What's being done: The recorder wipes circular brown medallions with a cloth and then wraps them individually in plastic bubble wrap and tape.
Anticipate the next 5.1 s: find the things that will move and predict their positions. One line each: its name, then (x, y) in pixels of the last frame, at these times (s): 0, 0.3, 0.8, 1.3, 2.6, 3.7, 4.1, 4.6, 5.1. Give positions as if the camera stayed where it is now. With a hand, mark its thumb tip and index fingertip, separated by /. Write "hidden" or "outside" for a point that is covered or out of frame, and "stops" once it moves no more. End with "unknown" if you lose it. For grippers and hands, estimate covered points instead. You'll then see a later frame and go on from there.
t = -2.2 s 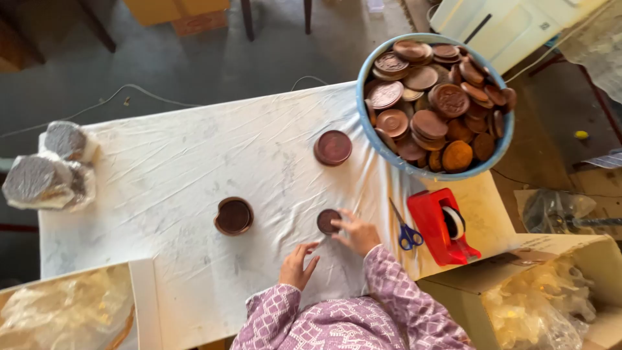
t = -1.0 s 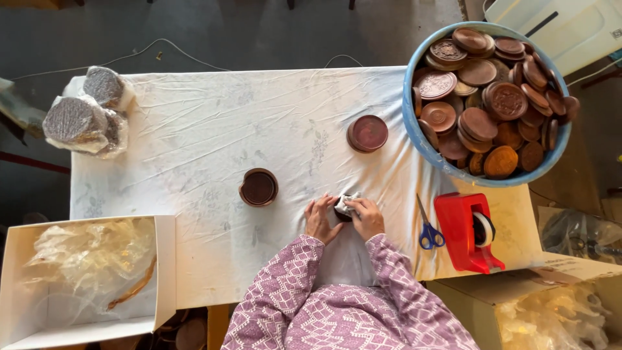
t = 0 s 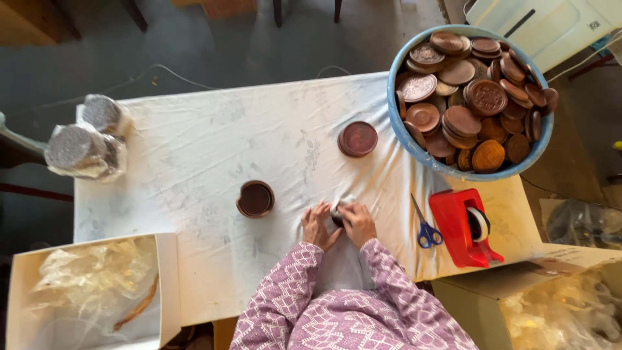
small white cloth: (339, 207) (362, 212) (352, 219) (339, 208) (338, 209) (344, 210) (351, 207) (320, 207) (341, 209)
left hand: (342, 231)/(328, 204) (347, 232)/(330, 203) (349, 234)/(329, 204) (329, 219)/(339, 215) (341, 223)/(339, 201) (355, 236)/(343, 203) (319, 208)/(316, 195) (291, 210)/(323, 202) (353, 237)/(344, 206)
right hand: (344, 218)/(339, 208) (366, 213)/(363, 207) (357, 209)/(345, 208) (344, 213)/(346, 201) (352, 207)/(335, 203) (355, 207)/(335, 200) (346, 206)/(346, 202) (319, 225)/(325, 198) (352, 206)/(338, 206)

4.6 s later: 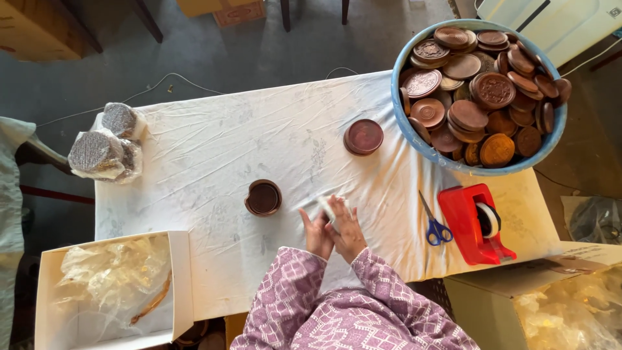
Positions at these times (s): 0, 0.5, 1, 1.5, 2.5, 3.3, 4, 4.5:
dark brown round medallion: (345, 213) (345, 211) (346, 210) (345, 208) (259, 202) (265, 199) stops
small white cloth: (327, 208) (350, 210) (350, 198) (353, 213) (350, 224) (346, 224) (440, 175) (447, 168)
left hand: (299, 211)/(331, 203) (360, 237)/(350, 206) (349, 222)/(344, 206) (364, 237)/(346, 204) (279, 208)/(243, 196) (307, 224)/(284, 206) (322, 215)/(332, 215) (322, 216)/(333, 214)
right hand: (326, 225)/(331, 199) (361, 207)/(347, 206) (357, 205)/(356, 195) (357, 208)/(347, 208) (351, 219)/(349, 215) (349, 219)/(346, 216) (438, 170)/(456, 159) (446, 163)/(460, 152)

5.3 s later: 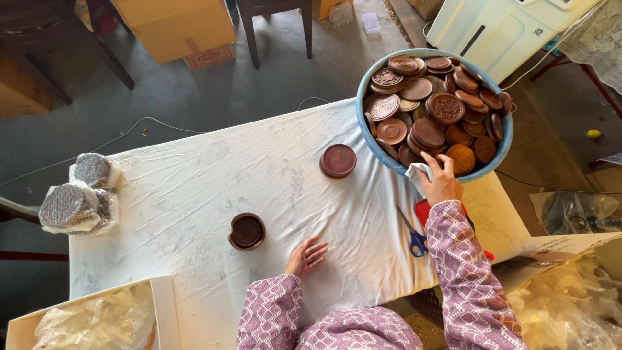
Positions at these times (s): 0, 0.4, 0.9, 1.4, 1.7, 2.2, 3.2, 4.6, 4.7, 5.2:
dark brown round medallion: hidden hidden hidden hidden hidden hidden (336, 235) (326, 239) stops
small white cloth: (417, 176) (423, 179) (439, 176) (448, 175) (483, 176) (480, 162) (315, 237) (319, 249) stops
left hand: (305, 240)/(317, 236) (306, 239)/(317, 237) (306, 239)/(317, 236) (306, 239)/(317, 236) (306, 238)/(317, 235) (306, 238)/(316, 235) (309, 240)/(324, 234) (310, 241)/(330, 237) (311, 239)/(335, 237) (311, 242)/(329, 232)
right hand: (417, 171)/(424, 153) (423, 171)/(434, 168) (435, 172)/(432, 160) (450, 160)/(458, 162) (483, 167)/(491, 153) (475, 160)/(488, 146) (320, 245)/(311, 231) (328, 261)/(317, 244) (336, 257)/(324, 241) (332, 261)/(322, 241)

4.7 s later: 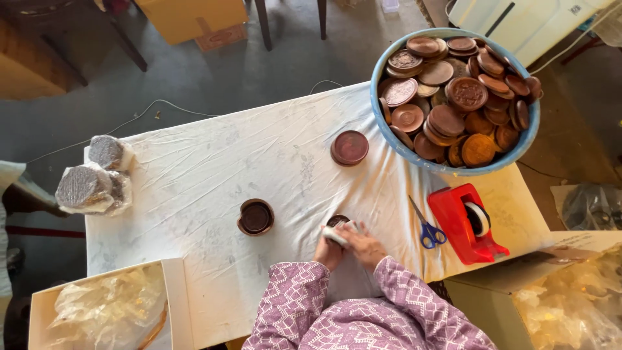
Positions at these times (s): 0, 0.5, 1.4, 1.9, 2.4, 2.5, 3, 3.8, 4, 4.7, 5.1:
small white cloth: (336, 233) (333, 233) (335, 237) (334, 238) (336, 234) (344, 230) (345, 221) (328, 224) (322, 225) (344, 234) (345, 215)
left hand: (322, 224)/(347, 222) (323, 227)/(341, 218) (323, 227)/(344, 222) (323, 227)/(344, 223) (324, 225)/(345, 223) (326, 224)/(345, 220) (349, 235)/(329, 207) (312, 221)/(338, 211) (306, 215)/(337, 208) (354, 242)/(348, 227) (392, 283)/(394, 285)
right hand: (348, 243)/(336, 226) (344, 246)/(334, 226) (344, 248)/(335, 230) (343, 248)/(334, 230) (346, 242)/(339, 225) (348, 231)/(343, 215) (350, 221)/(342, 218) (334, 230)/(329, 210) (328, 240)/(325, 216) (353, 220)/(341, 225) (358, 221)/(348, 229)

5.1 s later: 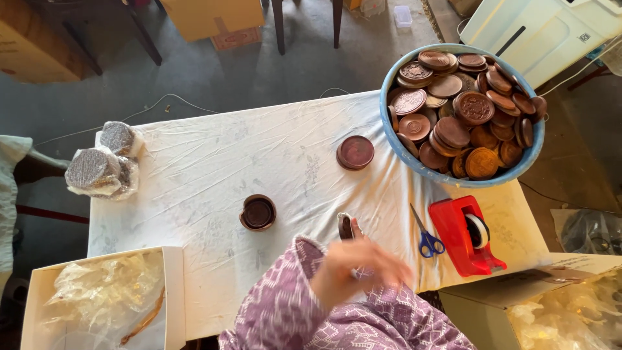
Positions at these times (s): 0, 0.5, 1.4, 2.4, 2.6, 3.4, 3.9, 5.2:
dark brown round medallion: (345, 228) (344, 234) (326, 245) (317, 236) (320, 236) (331, 238) hidden (330, 240)
small white cloth: (345, 219) (347, 260) (326, 230) (317, 225) (326, 223) (341, 219) (320, 224) (345, 231)
right hand: (357, 225)/(346, 233) (356, 219)/(348, 225) (328, 232)/(330, 223) (324, 232)/(322, 211) (331, 230)/(329, 213) (341, 225)/(342, 212) (326, 227)/(328, 210) (347, 232)/(340, 230)

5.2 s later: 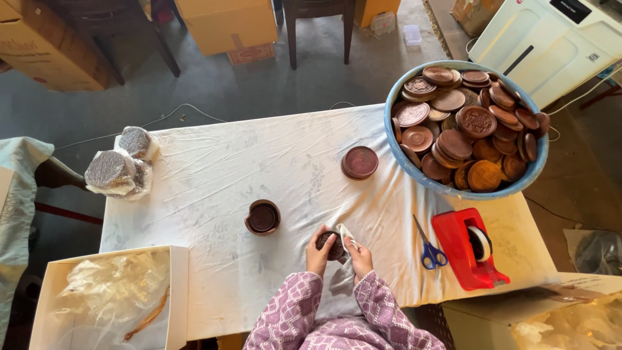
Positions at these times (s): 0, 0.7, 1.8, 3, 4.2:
dark brown round medallion: (330, 246) hidden (324, 237) (323, 229) (323, 231)
small white cloth: (346, 237) (321, 242) (309, 244) (308, 240) (312, 245)
left hand: (332, 237)/(326, 226) (300, 234)/(327, 229) (293, 235)/(326, 233) stops
right hand: (348, 239)/(342, 237) (324, 250)/(320, 231) (309, 255)/(303, 236) (314, 249)/(308, 231) (321, 252)/(315, 235)

